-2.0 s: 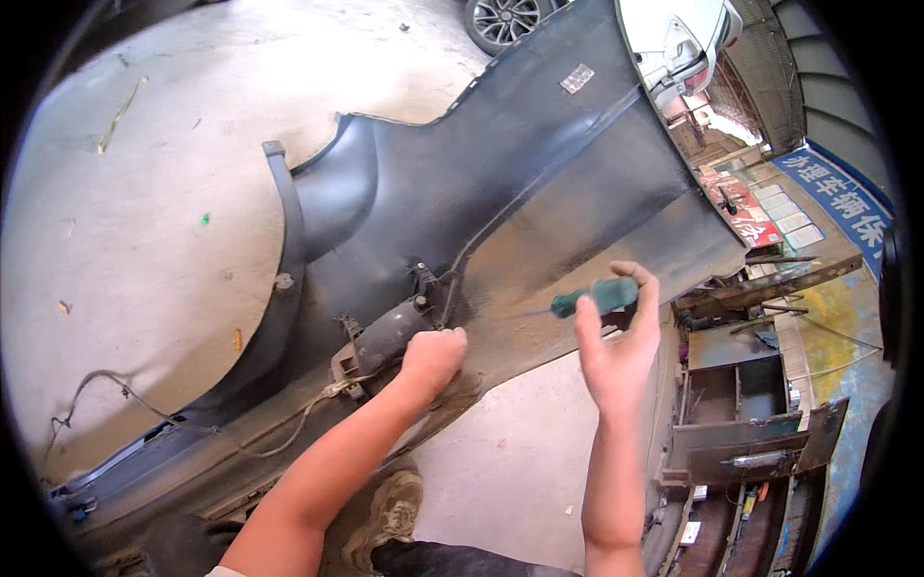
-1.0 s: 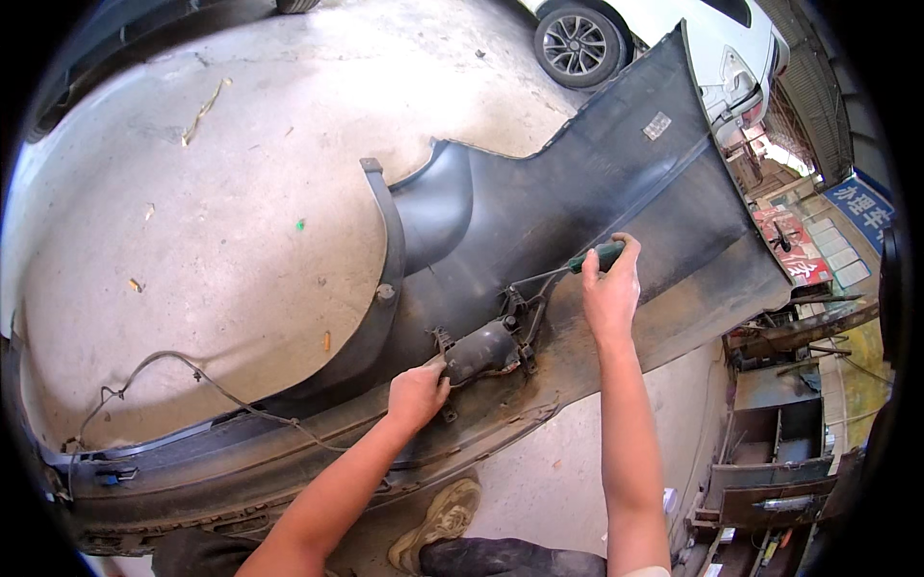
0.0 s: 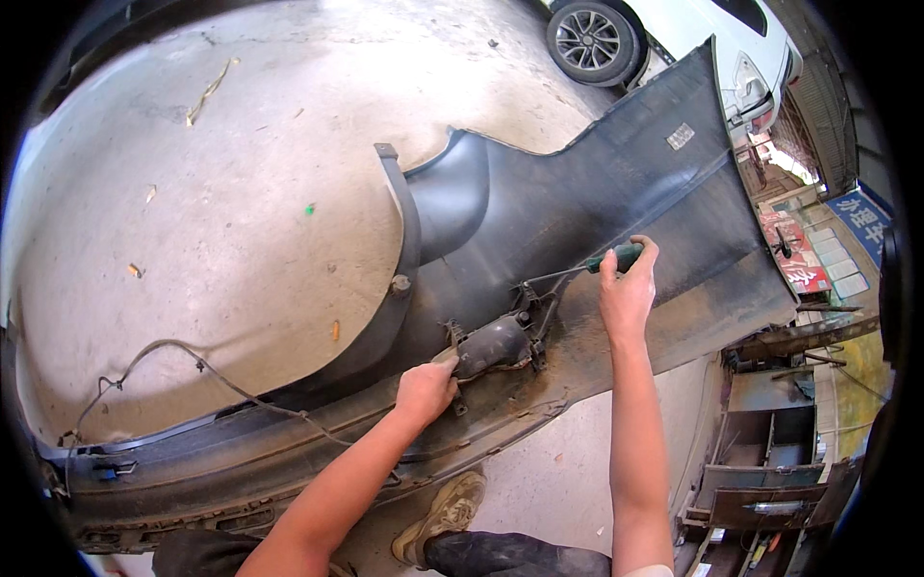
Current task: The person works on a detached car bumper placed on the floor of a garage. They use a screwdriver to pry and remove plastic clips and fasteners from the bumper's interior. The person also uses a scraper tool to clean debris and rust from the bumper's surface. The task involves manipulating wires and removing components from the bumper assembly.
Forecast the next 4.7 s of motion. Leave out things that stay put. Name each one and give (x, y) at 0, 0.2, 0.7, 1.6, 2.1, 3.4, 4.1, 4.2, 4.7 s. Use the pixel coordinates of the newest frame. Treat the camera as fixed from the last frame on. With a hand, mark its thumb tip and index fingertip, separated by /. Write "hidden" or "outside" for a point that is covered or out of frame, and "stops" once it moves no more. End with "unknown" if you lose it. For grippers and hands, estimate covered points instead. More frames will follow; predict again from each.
black plastic car bumper: (433, 353) (431, 354) (432, 354) (431, 356) (428, 355) (418, 362) (399, 366) (391, 361) (348, 414)
green-handled screwdriver: (589, 265) (590, 266) (590, 267) (590, 269) (589, 260) (580, 252) (583, 249) (583, 253) (573, 239)
left hand: (453, 380)/(454, 360) (452, 383)/(456, 360) (452, 383)/(456, 360) (452, 383)/(456, 361) (451, 383)/(454, 361) (446, 389)/(451, 361) (436, 392)/(440, 365) (419, 394)/(417, 368) (264, 448)/(262, 417)
right hand: (613, 253)/(636, 239) (613, 254)/(636, 240) (612, 255)/(636, 241) (613, 256)/(637, 244) (608, 235)/(634, 247) (604, 227)/(616, 229) (600, 223)/(614, 224) (605, 224)/(620, 228) (583, 215)/(595, 209)

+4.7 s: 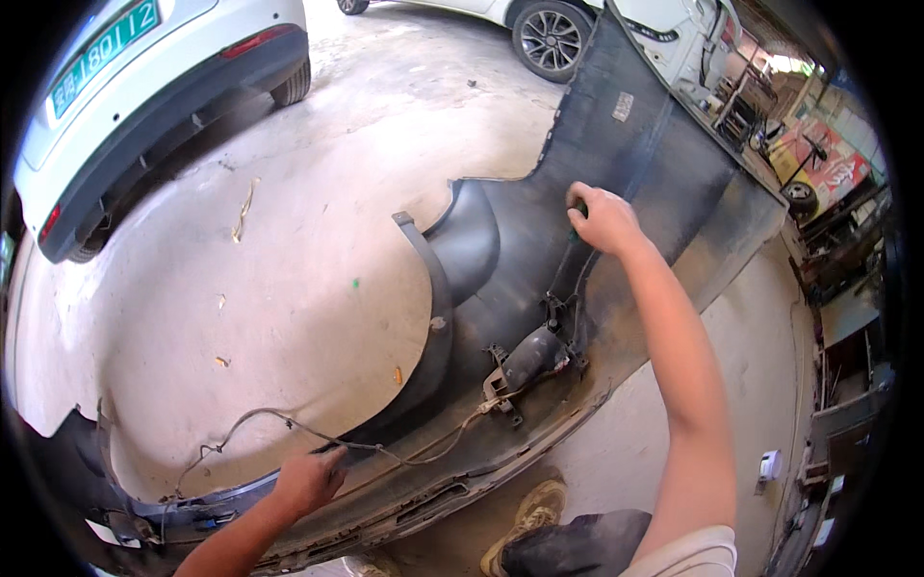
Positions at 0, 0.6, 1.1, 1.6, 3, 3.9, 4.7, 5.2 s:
black plastic car bumper: (419, 440) (413, 442) (415, 443) (414, 444) (416, 445) (419, 439) (400, 461) (400, 461)
green-handled screwdriver: (572, 239) (578, 248) (579, 245) (584, 243) (601, 259) hidden (502, 347) (575, 341)
left hand: (345, 473)/(343, 450) (366, 489)/(366, 465) (372, 494)/(371, 470) (374, 495)/(371, 472) (374, 498)/(371, 476) (383, 492)/(379, 474) (362, 439)/(379, 464) (380, 443)/(391, 462)
right hand: (570, 214)/(581, 204) (588, 216)/(598, 202) (574, 214)/(579, 205) (594, 212)/(601, 198) (574, 203)/(572, 203) (558, 293)/(555, 288) (438, 335)/(436, 328) (492, 366)/(481, 348)

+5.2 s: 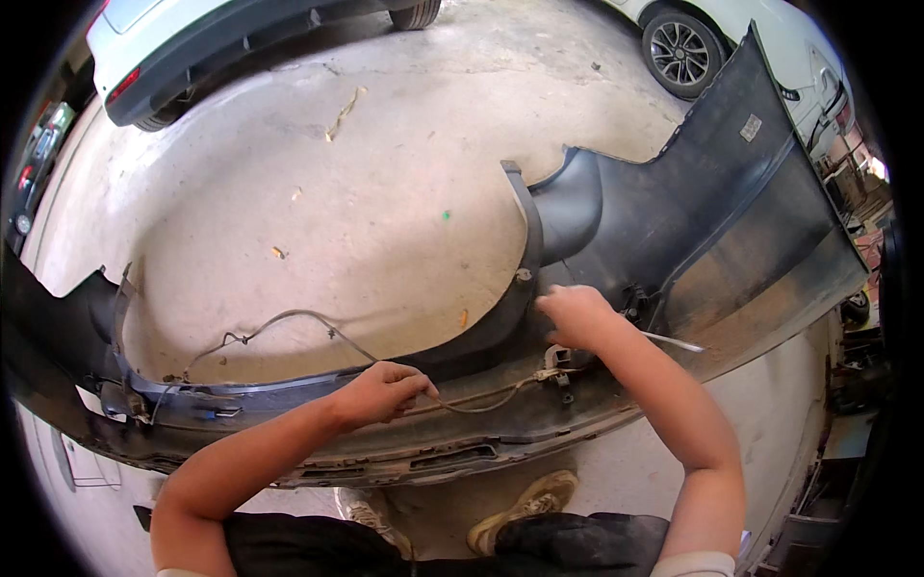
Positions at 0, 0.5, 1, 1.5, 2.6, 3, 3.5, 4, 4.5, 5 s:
black fog lamp with red lens: (585, 352) (589, 342) (545, 316) (402, 298) (360, 307) (365, 308) (365, 326) (370, 334) (375, 312) (372, 286)
grey wiring harness: (335, 330) (332, 330) (360, 240) (263, 287) (252, 314) (259, 310) (261, 316) (276, 320) (254, 331) (251, 321)
left hand: (428, 377)/(431, 401) (417, 399)/(413, 394) (415, 388)/(409, 385) (380, 439)/(367, 441) (277, 546)/(275, 548) (264, 535)/(265, 539) (204, 480)/(206, 483) (130, 405)/(132, 417) (131, 395)/(141, 418) (126, 391)/(133, 416)
right hand: (556, 333)/(551, 312) (613, 346)/(600, 321) (564, 325)/(565, 307) (428, 316)/(433, 284) (363, 296)/(370, 288) (363, 295)/(363, 283) (376, 315)/(373, 288) (391, 348)/(383, 309) (386, 320)/(388, 289) (387, 290)/(385, 256)

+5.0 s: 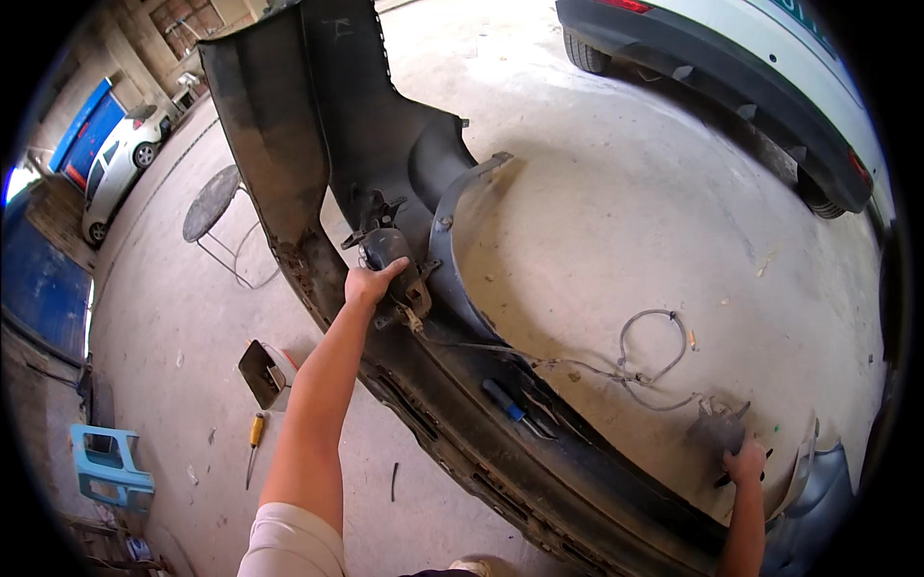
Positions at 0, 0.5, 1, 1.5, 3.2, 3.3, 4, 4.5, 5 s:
black plastic car bumper: (505, 440) (505, 440) (505, 440) (540, 468) (496, 400) (500, 404) (517, 448) (503, 433) (629, 517)
green-handled screwdriver: hidden hidden hidden hidden hidden hidden hidden (725, 556) (752, 576)
black fog lamp with red lens: (390, 260) (393, 248) (391, 274) (392, 271) (556, 297) stops
grey wiring harness: (630, 369) (625, 364) (625, 367) (623, 370) (650, 336) stops
open red and white metal tin: (267, 375) (267, 375) (267, 375) (267, 375) (267, 375) (278, 375) (317, 422) (325, 440) (325, 440)
short thin black strip: (394, 482) (394, 482) (394, 482) (394, 482) (394, 482) (394, 482) (394, 482) (388, 474) (440, 511)
left hand: (405, 263)/(373, 282) (393, 251)/(369, 273) (411, 313)/(386, 320) (412, 325)/(395, 318) (268, 359)/(269, 366) (274, 364)/(255, 362) (316, 460)/(312, 458) (391, 487)/(379, 483) (419, 515)/(421, 514)
right hand: (725, 451)/(745, 428) (717, 457)/(738, 438) (730, 460)/(752, 438) (775, 573)/(799, 543) (759, 555)/(781, 528) (755, 561)/(776, 526) (757, 544)/(759, 530) (784, 512)/(768, 521) unknown

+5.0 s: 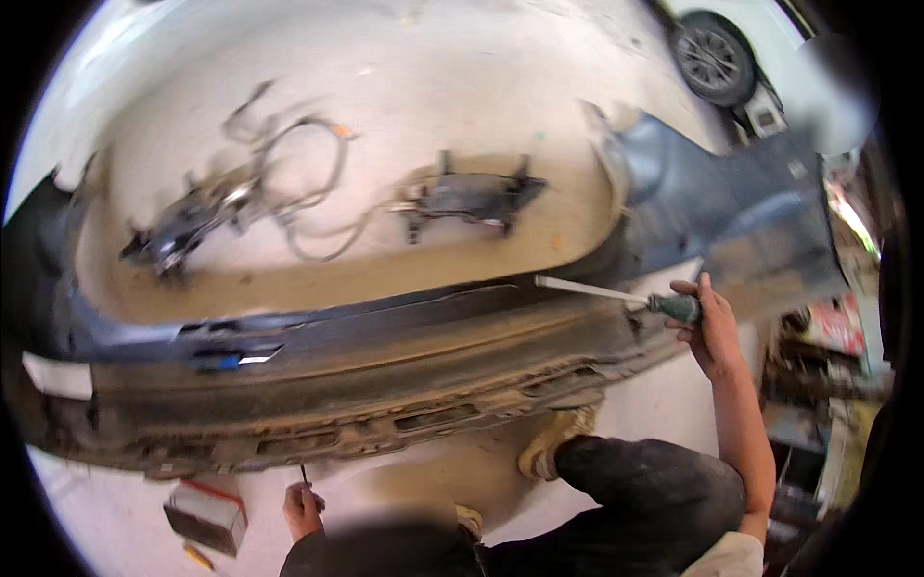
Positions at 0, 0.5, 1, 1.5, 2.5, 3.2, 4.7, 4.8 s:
black plastic car bumper: (404, 353) (404, 353) (404, 353) (404, 353) (404, 353) (404, 353) (157, 371) (162, 367)
yellow-handled flat screwdriver: (199, 557) (199, 557) (199, 557) (199, 557) (194, 565) outside (119, 438) (106, 445)
left hand: (303, 492)/(305, 487) (313, 507)/(315, 496) (275, 572)/(270, 568) outside (214, 561)/(205, 567) (216, 557)/(190, 548) (41, 435)/(51, 423) (65, 459)/(70, 443)
right hand: (695, 272)/(667, 283) (642, 462)/(632, 456) (596, 422)/(589, 416) (586, 407)/(579, 396) (462, 508)/(462, 482) (232, 555)/(203, 506) (147, 464)/(145, 436) (135, 462)/(130, 432)

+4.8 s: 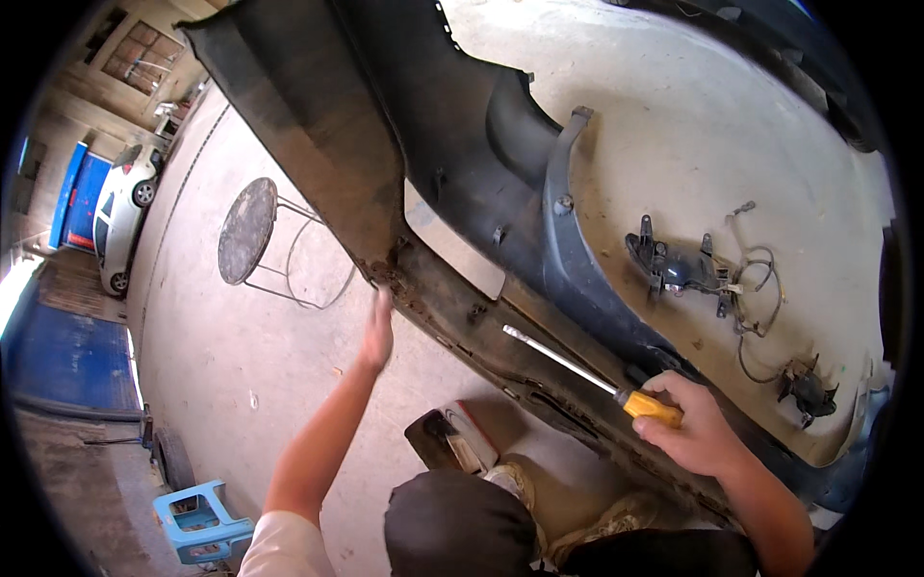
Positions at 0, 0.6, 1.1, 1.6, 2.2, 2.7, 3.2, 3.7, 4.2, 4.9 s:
black plastic car bumper: (541, 325) (541, 325) (537, 319) (526, 316) (524, 317) (520, 314) stops
open red and white metal tin: (449, 439) (403, 404) (380, 386) stops
yellow-handled flat screwdriver: (606, 387) (667, 374) (532, 362) (492, 332) (480, 337) (477, 337) (491, 319) (483, 269) (455, 296) (470, 286)
left hand: (379, 296)/(382, 284) (357, 404)/(361, 412) (346, 242)/(334, 226) (345, 235)/(339, 218) stops
right hand: (643, 427)/(651, 400) (691, 405)/(691, 379) (566, 386)/(557, 372) (512, 364)/(506, 346) (501, 367)/(494, 366) (501, 363)/(492, 366) (513, 361)/(509, 347) (496, 320)/(496, 301) (477, 343)/(469, 322) (476, 323)/(473, 311)

